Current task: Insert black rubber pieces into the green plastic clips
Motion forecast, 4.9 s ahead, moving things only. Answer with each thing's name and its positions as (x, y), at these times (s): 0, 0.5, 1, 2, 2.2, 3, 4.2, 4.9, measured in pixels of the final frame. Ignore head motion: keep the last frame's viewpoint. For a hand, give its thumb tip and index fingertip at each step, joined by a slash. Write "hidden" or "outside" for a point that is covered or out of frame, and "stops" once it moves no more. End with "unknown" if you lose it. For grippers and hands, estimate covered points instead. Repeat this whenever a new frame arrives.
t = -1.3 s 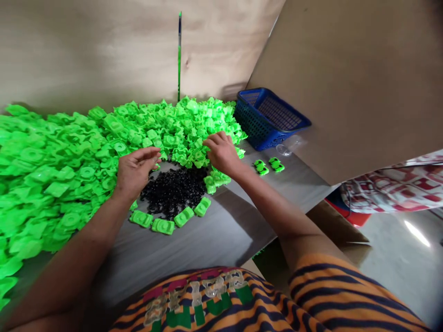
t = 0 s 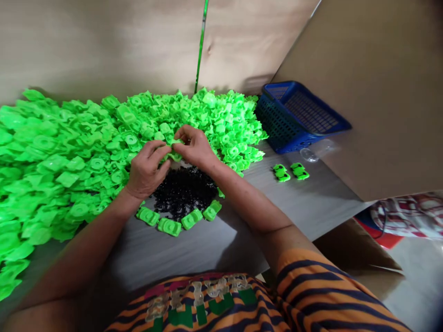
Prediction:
green plastic car-shaped clip: (176, 149) (162, 144) (158, 146) (161, 146) (165, 145) (174, 153) stops
left hand: (170, 158)/(173, 152) (172, 149)/(162, 140) (171, 149)/(161, 141) (160, 140)/(159, 132) (164, 143)/(161, 131) (172, 160)/(176, 141) (176, 152)/(177, 143) (173, 152)/(175, 142)
right hand: (171, 145)/(172, 141) (199, 137)/(194, 134) (183, 164)/(179, 168) (186, 161)/(183, 165) (188, 152)/(187, 156) (182, 148)/(181, 154) (180, 149)/(178, 156) (178, 149)/(178, 156)

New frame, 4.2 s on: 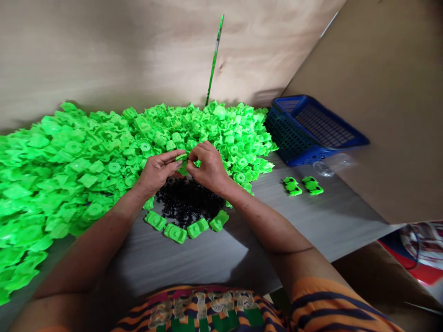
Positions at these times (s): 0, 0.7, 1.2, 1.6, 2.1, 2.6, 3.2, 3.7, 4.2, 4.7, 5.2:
green plastic car-shaped clip: (183, 164) (182, 163) (181, 163) (181, 162) (181, 161) (181, 162) (170, 157) (173, 158) (173, 157) (178, 159) (179, 160)
left hand: (186, 161)/(187, 152) (183, 161)/(185, 151) (181, 161)/(183, 151) (183, 160)/(184, 149) (179, 160)/(185, 149) (183, 155)/(183, 150) (168, 145)/(168, 142) (173, 150)/(174, 146) (172, 148)/(172, 144) (178, 151)/(177, 144) (181, 156)/(179, 147)
right hand: (190, 158)/(187, 164) (187, 158)/(187, 164) (185, 158)/(187, 163) (182, 156)/(184, 159) (186, 156)/(187, 160) (184, 156)/(186, 161) (187, 174)/(182, 178) (187, 179)/(180, 182) (191, 177)/(186, 181) (186, 164)/(186, 161) (186, 164)/(186, 163)

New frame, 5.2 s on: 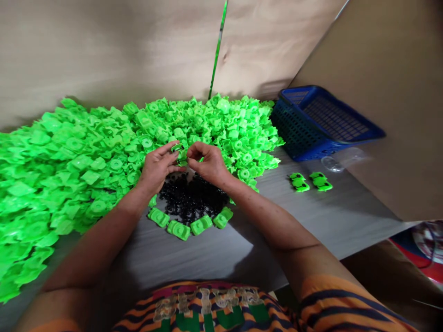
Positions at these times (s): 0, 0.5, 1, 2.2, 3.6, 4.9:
green plastic car-shaped clip: (181, 156) (181, 153) (179, 150) (169, 148) (165, 148) (181, 143)
left hand: (183, 152)/(181, 142) (187, 162)/(182, 141) (185, 160)/(179, 137) (173, 154)/(167, 134) (172, 149)/(166, 134) (181, 146)/(173, 152)
right hand: (189, 160)/(189, 159) (189, 160)/(189, 159) (184, 156)/(188, 156) (188, 160)/(187, 163) (175, 169)/(169, 169) (185, 140)/(189, 142)

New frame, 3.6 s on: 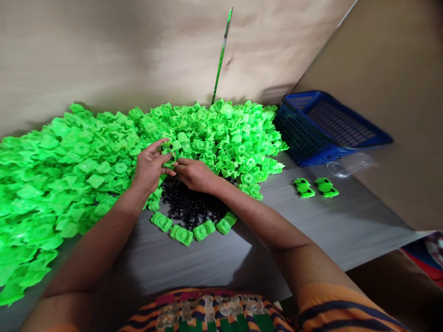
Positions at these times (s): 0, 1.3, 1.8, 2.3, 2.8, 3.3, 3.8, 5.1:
green plastic car-shaped clip: (168, 152) (185, 147) (178, 154) (180, 156) stops
left hand: (176, 153)/(170, 138) (185, 151)/(176, 156) (184, 152)/(174, 155) (184, 160)/(180, 144) (188, 162)/(185, 145) (185, 158)/(185, 146) (182, 155)/(182, 145) (176, 155)/(180, 147)
right hand: (178, 172)/(172, 173) (189, 145)/(193, 147) (188, 153)/(179, 156) (191, 156)/(189, 158) (189, 154)/(187, 159) (188, 153)/(186, 160) (187, 155)/(188, 155) (181, 154)/(186, 156)

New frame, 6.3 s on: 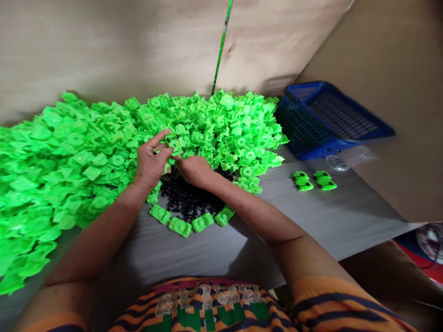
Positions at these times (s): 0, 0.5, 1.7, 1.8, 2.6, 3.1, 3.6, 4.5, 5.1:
left hand: (174, 148)/(172, 130) (171, 146)/(170, 127) (182, 159)/(182, 134) (182, 159)/(181, 134) (181, 150)/(176, 130) (177, 151)/(175, 128) (177, 150)/(174, 128) (177, 143)/(176, 133) (171, 135)/(171, 135)

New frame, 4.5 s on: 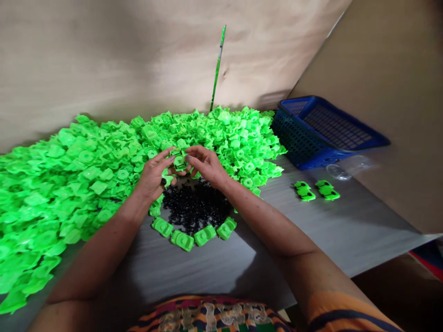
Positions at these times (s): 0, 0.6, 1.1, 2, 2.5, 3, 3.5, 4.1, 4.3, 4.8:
green plastic car-shaped clip: (180, 161) (179, 167) (178, 170) (181, 167) (202, 163) (305, 184) (318, 182) (319, 188) stops
green plastic car-shaped clip: hidden hidden hidden hidden hidden hidden hidden hidden (196, 155) (166, 157)
left hand: (178, 157)/(177, 148) (172, 150)/(173, 149) (180, 161)/(180, 154) (181, 158)/(184, 155) (188, 159)/(182, 153) (196, 171)/(192, 166) (192, 169)/(191, 165) (189, 165)/(186, 159) (189, 167)/(182, 150) (174, 159)/(169, 145)
right hand: (179, 158)/(184, 154) (177, 164)/(183, 158) (179, 168)/(177, 162) (173, 177)/(176, 153) (184, 166)/(184, 150) (294, 186)/(297, 174) (296, 183)/(301, 169) (209, 164)/(203, 163) (196, 151)/(193, 152) (193, 165)/(188, 169)

